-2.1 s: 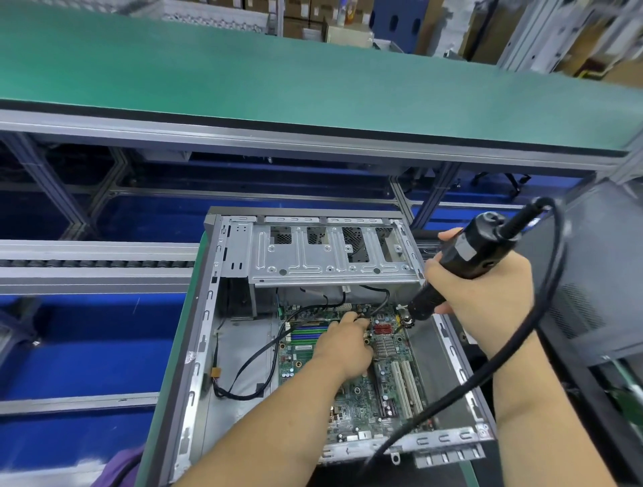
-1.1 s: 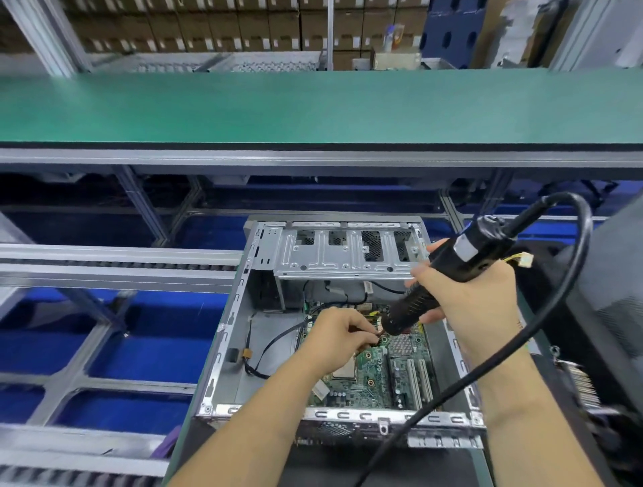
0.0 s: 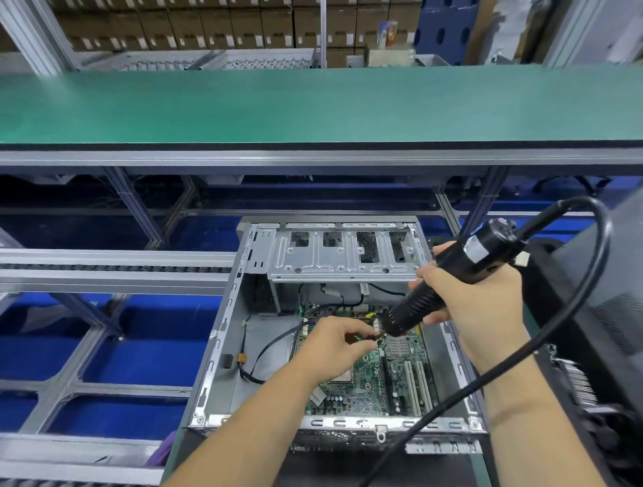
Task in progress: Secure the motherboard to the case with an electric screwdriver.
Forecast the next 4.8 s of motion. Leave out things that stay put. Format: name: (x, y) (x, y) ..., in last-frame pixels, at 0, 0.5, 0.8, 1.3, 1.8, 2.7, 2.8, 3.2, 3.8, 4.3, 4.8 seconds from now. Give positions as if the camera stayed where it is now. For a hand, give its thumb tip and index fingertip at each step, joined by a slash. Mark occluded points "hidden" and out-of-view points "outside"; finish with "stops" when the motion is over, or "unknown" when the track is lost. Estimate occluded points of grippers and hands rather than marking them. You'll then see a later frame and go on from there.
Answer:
black corded electric screwdriver: (454, 274) (459, 273) (488, 272) (484, 270) (483, 267) (456, 253) (443, 253) (424, 252) (405, 253) (399, 252) (392, 249)
black cable with white label: (318, 396) (318, 396) (318, 396) (318, 396) (318, 396) (318, 396) (318, 396) (318, 396) (315, 396) (301, 400) (313, 388)
left hand: (375, 342)/(378, 334) (359, 322)/(364, 328) (338, 328)/(339, 329) (331, 335)/(333, 332) (334, 334)/(337, 333) (324, 335)/(329, 331) (321, 337)/(326, 334) (320, 342)/(327, 341) (324, 392)/(319, 392) (303, 394)/(284, 396) (300, 384)/(297, 394)
right hand: (419, 269)/(432, 257) (423, 270)/(438, 256) (456, 262)/(467, 254) (459, 255)/(470, 242) (455, 254)/(462, 248) (424, 256)/(430, 224) (409, 256)/(415, 226) (391, 263)/(389, 234) (373, 264)/(374, 237) (367, 261)/(363, 235) (362, 255)/(357, 229)

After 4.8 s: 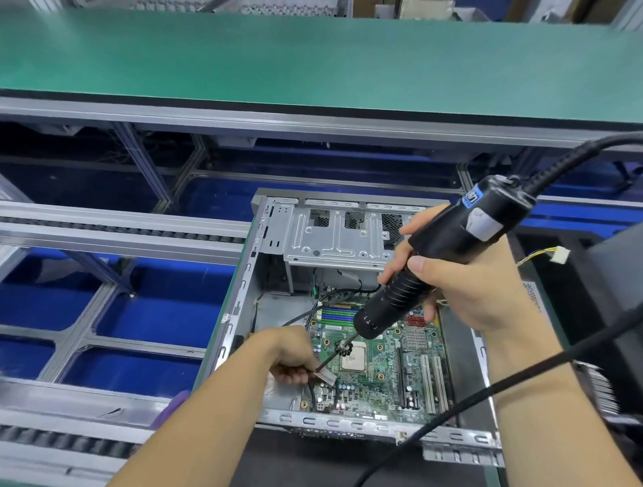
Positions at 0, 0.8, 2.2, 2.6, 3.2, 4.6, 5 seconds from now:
black corded electric screwdriver: (444, 253) (394, 266) (349, 299) (336, 308) (326, 318) (467, 270) (472, 282)
black cable with white label: (325, 376) (338, 386) (343, 387) (344, 388) hidden (336, 379) (336, 379)
left hand: (311, 369)/(308, 379) (321, 366)/(324, 369) (336, 373)/(336, 366) (328, 358)/(333, 342) unknown
right hand: (406, 256)/(402, 224) (359, 278)/(354, 246) (317, 315)/(313, 287) (308, 330)/(301, 304) (303, 342)/(293, 312) (436, 264)/(447, 244) (443, 274)/(455, 256)

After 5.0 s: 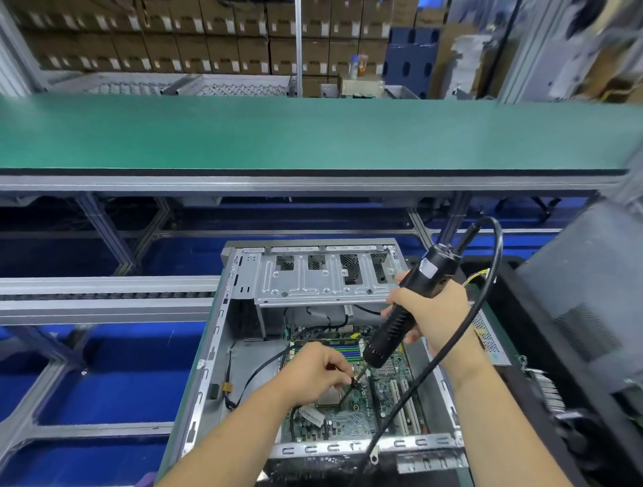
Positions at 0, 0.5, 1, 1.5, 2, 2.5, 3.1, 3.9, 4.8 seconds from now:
black corded electric screwdriver: (414, 301) (439, 311) (436, 311) (454, 300) (460, 297) (457, 297) (418, 296) (402, 290) (396, 306)
left hand: (350, 379)/(353, 380) (335, 347)/(337, 355) (326, 357)/(324, 355) (321, 356)/(322, 357) (313, 363)/(316, 355) (314, 363)/(317, 358) (307, 370)/(314, 368) (328, 416)/(323, 413) (349, 424)/(330, 403)
right hand: (390, 297)/(399, 282) (420, 298)/(432, 290) (418, 299)/(431, 294) (434, 286)/(444, 285) (441, 280)/(453, 275) (434, 283)/(443, 279) (394, 299)/(400, 276) (371, 301)/(371, 277) (369, 329)/(364, 304)

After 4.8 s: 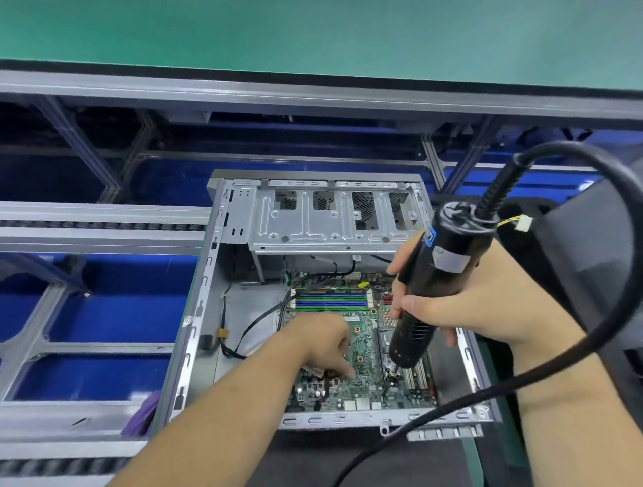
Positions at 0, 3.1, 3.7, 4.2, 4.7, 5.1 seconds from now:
black corded electric screwdriver: (440, 276) hidden hidden (469, 239) (473, 231) (462, 217)

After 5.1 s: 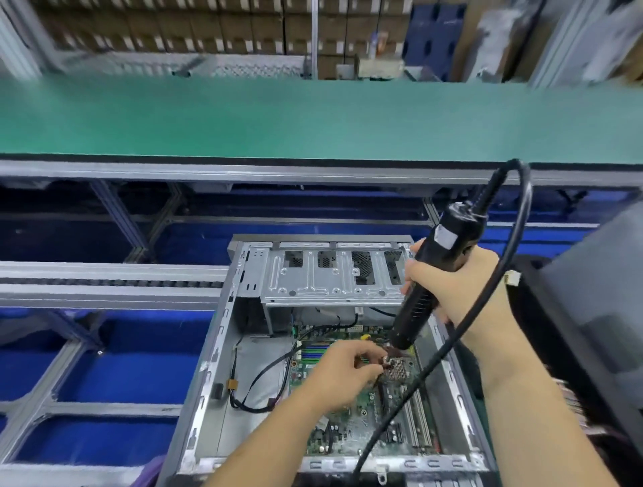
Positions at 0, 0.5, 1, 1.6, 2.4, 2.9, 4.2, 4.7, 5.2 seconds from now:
black corded electric screwdriver: (438, 271) (447, 274) (458, 279) (450, 299) (470, 349) (475, 349) (459, 338) (449, 305) (457, 318)
open metal computer case with motherboard: (328, 351) (328, 351) (328, 351) (326, 346) (331, 341) (325, 320) (326, 341) (333, 359) (330, 358)
left hand: (381, 365)/(389, 356) (375, 364)/(378, 355) (373, 350)/(374, 339) (297, 303)/(287, 269) (329, 305)/(335, 242) (328, 251)/(302, 227) (313, 281)/(287, 243) (289, 311)/(239, 293) (311, 312)/(312, 273)

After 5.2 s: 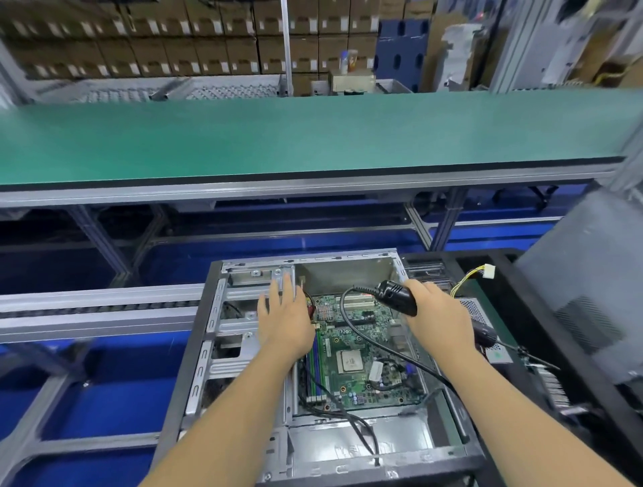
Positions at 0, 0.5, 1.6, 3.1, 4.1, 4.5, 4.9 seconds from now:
black corded electric screwdriver: (437, 313) (443, 273) (476, 253) (444, 336) (474, 283) (475, 270) (474, 268)
open metal computer case with motherboard: (320, 363) (314, 376) stops
left hand: (299, 320)/(297, 282) (308, 319)/(300, 284) (330, 323)/(335, 309) (327, 364)/(341, 359) (336, 335)/(340, 328) (333, 340)/(336, 330) (331, 341)/(335, 333)
right hand: (412, 311)/(406, 286) (401, 274)/(389, 249) (455, 226)/(457, 227) (441, 313)/(438, 322) (466, 258)/(468, 265) (456, 246)/(463, 255) (456, 245)/(465, 254)

